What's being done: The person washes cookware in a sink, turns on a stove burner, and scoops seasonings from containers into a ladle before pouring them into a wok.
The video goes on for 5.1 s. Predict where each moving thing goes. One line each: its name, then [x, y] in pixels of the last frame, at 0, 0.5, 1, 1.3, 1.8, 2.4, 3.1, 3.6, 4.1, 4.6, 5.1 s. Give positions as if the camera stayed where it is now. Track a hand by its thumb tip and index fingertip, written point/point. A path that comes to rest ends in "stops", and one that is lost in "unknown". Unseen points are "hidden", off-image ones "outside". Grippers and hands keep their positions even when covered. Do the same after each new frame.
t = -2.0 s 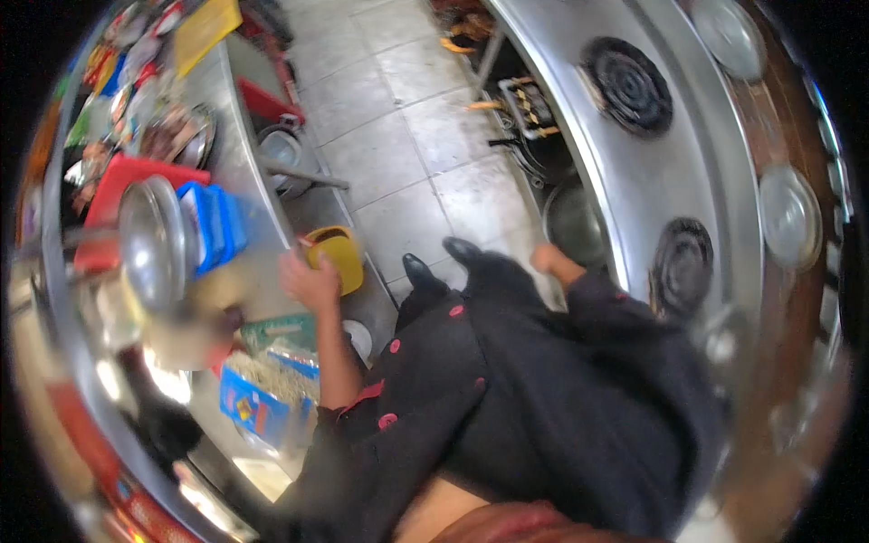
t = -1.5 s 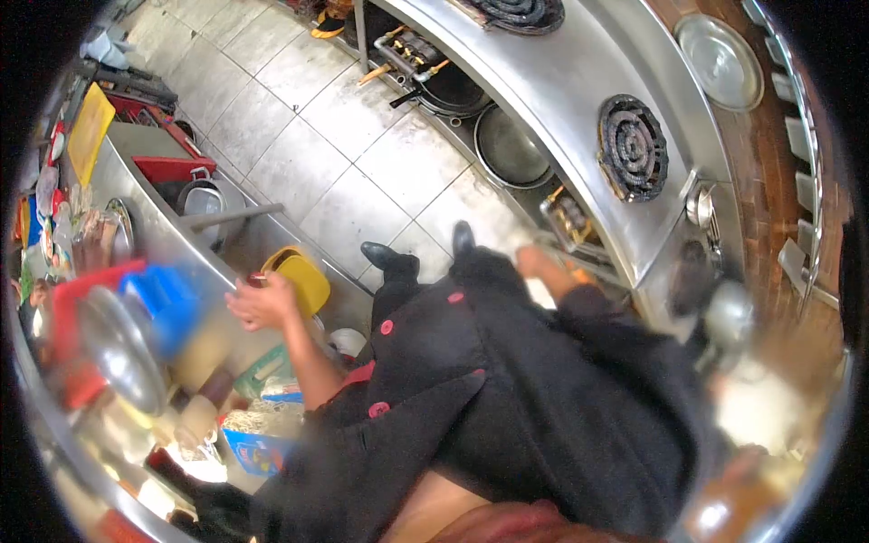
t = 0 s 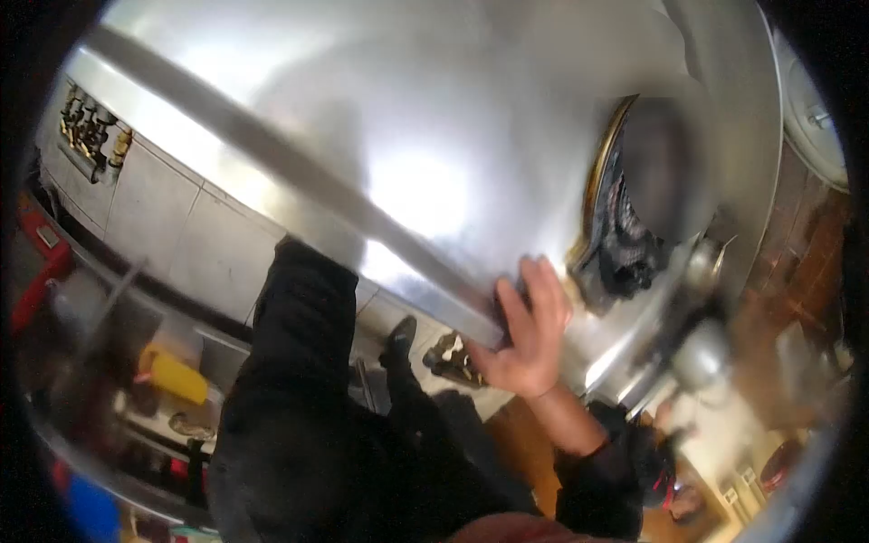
empty steel wok: hidden [360, 236] [292, 428] [355, 522] [660, 316] [689, 236] stops
left hand: [373, 140]/[359, 139] [341, 189]/[326, 184] [288, 473]/[284, 466] outside [362, 537]/[361, 523] [304, 479]/[313, 478] [124, 415]/[136, 415] [54, 402]/[71, 409] unknown
right hand: [482, 331]/[506, 282] [475, 348]/[507, 302] [483, 372]/[521, 329] [468, 489]/[457, 470] [648, 394]/[643, 378] [559, 430]/[534, 417] unknown

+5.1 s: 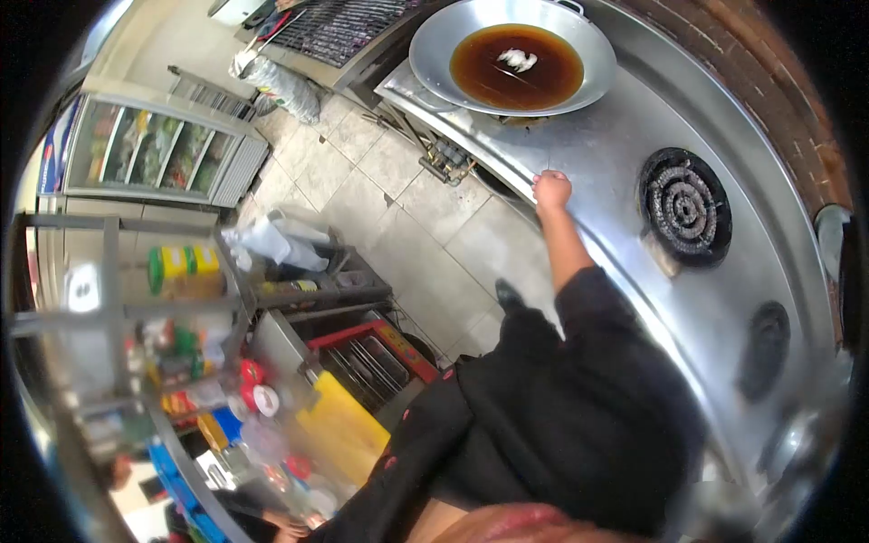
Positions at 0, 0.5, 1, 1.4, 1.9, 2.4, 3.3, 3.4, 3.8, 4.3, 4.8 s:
thin wire lighting rod: hidden [512, 127] [524, 129] [565, 171] [683, 357] [720, 486] [740, 517] [741, 512] [753, 496] stops
left hand: [426, 397]/[422, 400] [381, 330]/[377, 334] [356, 297]/[354, 301] [377, 296]/[373, 298] [488, 312]/[481, 305] [653, 438]/[652, 427] [727, 501]/[728, 499] [726, 500]/[727, 497] [725, 503]/[724, 501] [725, 506]/[728, 502] [724, 510]/[726, 504]
right hand: [542, 171]/[541, 171] [518, 133]/[514, 131] [529, 135]/[525, 140] [560, 216]/[557, 219] [652, 400]/[646, 397] [684, 508]/[682, 505] [721, 533]/[720, 530] [723, 526]/[722, 524] [741, 509]/[739, 506] [745, 503]/[745, 499] [752, 503]/[750, 499]

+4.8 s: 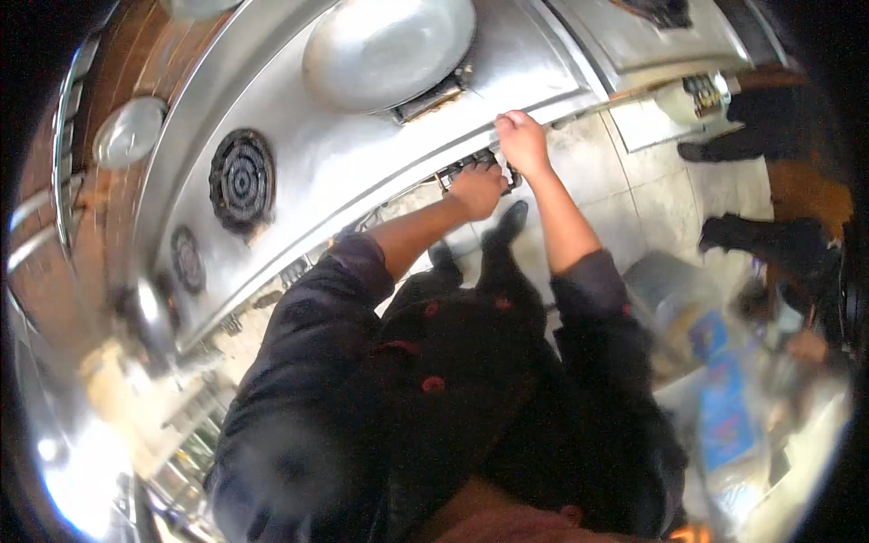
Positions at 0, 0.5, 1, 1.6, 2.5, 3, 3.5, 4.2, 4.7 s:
thin wire lighting rod: [482, 100] hidden hidden hidden hidden hidden hidden [181, 329] hidden
small lighter: hidden hidden hidden hidden hidden hidden hidden [202, 361] [245, 382]
left hand: [504, 196]/[499, 184] [483, 189]/[483, 185] [450, 238]/[454, 225] [269, 323]/[262, 328] [260, 302]/[254, 300] [259, 300]/[257, 298] [269, 349]/[266, 348] [199, 358]/[202, 358] [242, 380]/[245, 381]
right hand: [501, 116]/[500, 119] [550, 181]/[543, 182] [350, 295]/[361, 283] [223, 336]/[226, 335] [245, 315]/[247, 314] [243, 323]/[246, 322] [193, 337]/[198, 336] [180, 324]/[180, 322] [182, 317]/[182, 316]

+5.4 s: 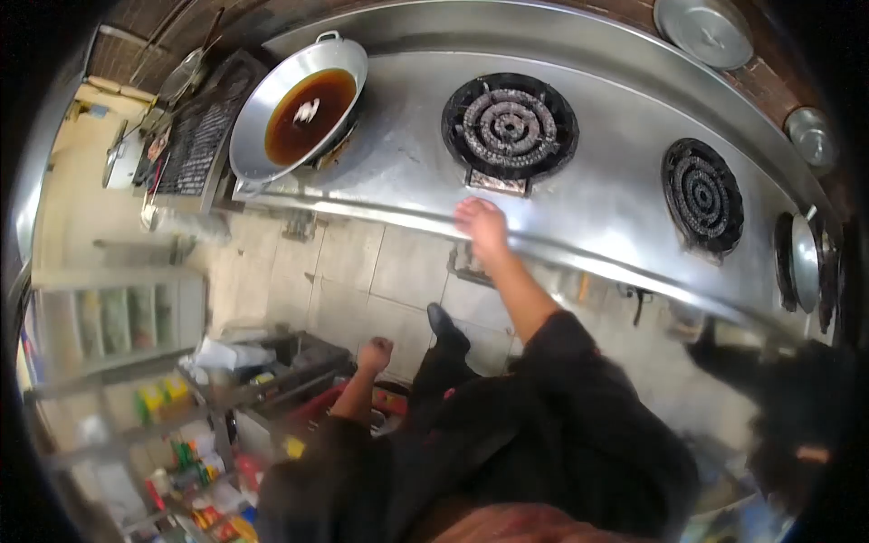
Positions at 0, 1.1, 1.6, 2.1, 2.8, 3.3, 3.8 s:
thin wire lighting rod: hidden [367, 118] [415, 115] [598, 211] [712, 334] hidden hidden
left hand: [388, 349]/[381, 348] [333, 352]/[328, 353] [342, 343]/[339, 342] [424, 303]/[423, 303] [605, 340]/[598, 335] [767, 379]/[766, 372] [771, 359]/[770, 352]
right hand: [464, 204]/[459, 203] [371, 122]/[371, 131] [421, 118]/[420, 124] [610, 252]/[602, 247] [705, 376]/[699, 370] [699, 444]/[695, 438] [726, 448]/[722, 444]

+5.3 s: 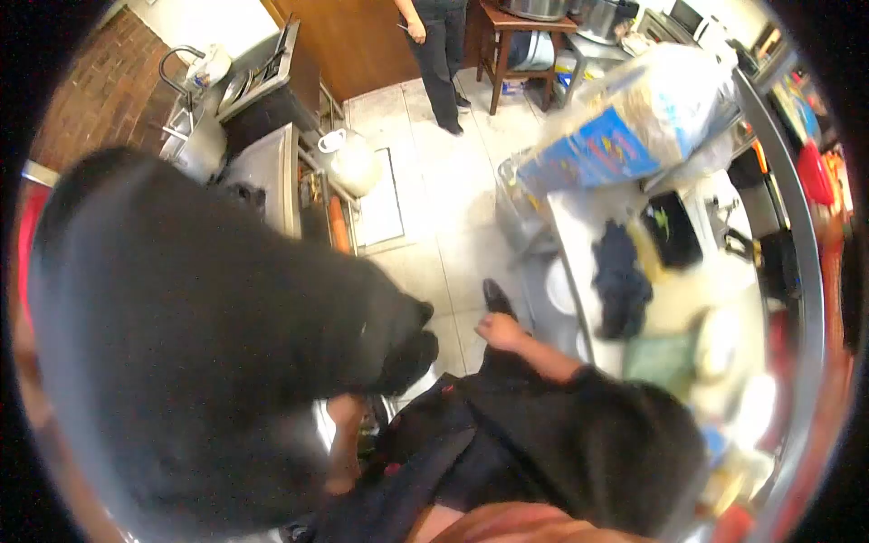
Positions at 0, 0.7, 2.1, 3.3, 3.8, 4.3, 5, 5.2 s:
left hand: [358, 399]/[351, 399] [403, 374]/[400, 378] [280, 116]/[271, 122] [275, 149]/[271, 142] [278, 143]/[272, 141] [275, 143]/[268, 145] [277, 145]/[272, 145] [276, 135]/[272, 143]
right hand: [478, 329]/[483, 328] [422, 140]/[424, 144] [377, 94]/[378, 96] [309, 130]/[307, 129] [294, 144]/[291, 144] [308, 129]/[303, 127] [293, 129]/[292, 128] [290, 131]/[289, 131]

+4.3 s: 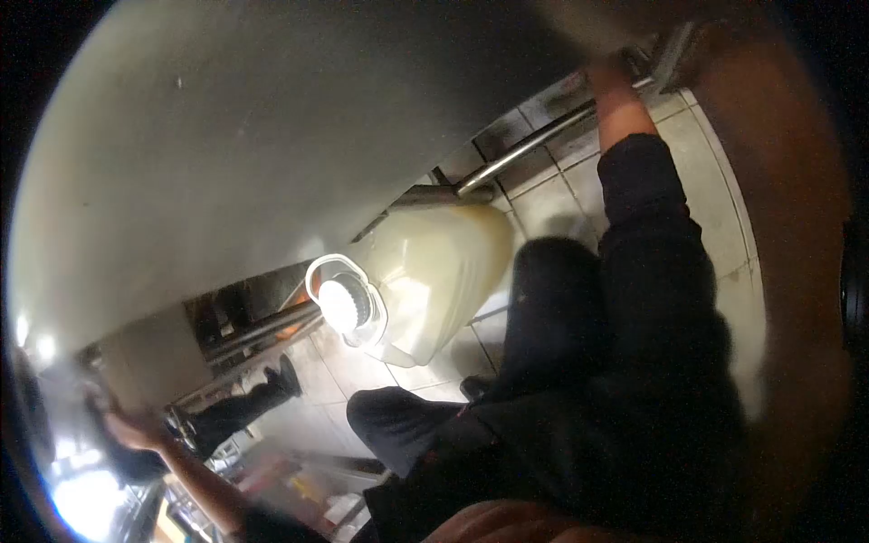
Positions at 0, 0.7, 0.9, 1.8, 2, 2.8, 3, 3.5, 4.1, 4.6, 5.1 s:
small lighter: hidden hidden hidden hidden hidden [258, 532] hidden hidden hidden hidden [170, 435]
small black pot: hidden hidden hidden [575, 104] [592, 144] [296, 416] [268, 442] [232, 474] [209, 484] [193, 468] [186, 446]
left hand: [119, 395]/[111, 392] [123, 400]/[115, 394] [114, 401]/[114, 397] [112, 390]/[111, 384] [109, 404]/[115, 398] [258, 541]/[261, 529] outside [206, 513]/[205, 505] [198, 490]/[204, 490] [185, 471]/[189, 472] [170, 436]/[169, 434]
right hand: [527, 48]/[530, 27] [510, 1]/outside outside [604, 130]/[609, 109] [598, 210]/[598, 175] [439, 506]/[464, 493] [320, 527]/[326, 518] [239, 489]/[237, 478] [208, 486]/[207, 478] [192, 469]/[192, 464] [185, 446]/[186, 442]

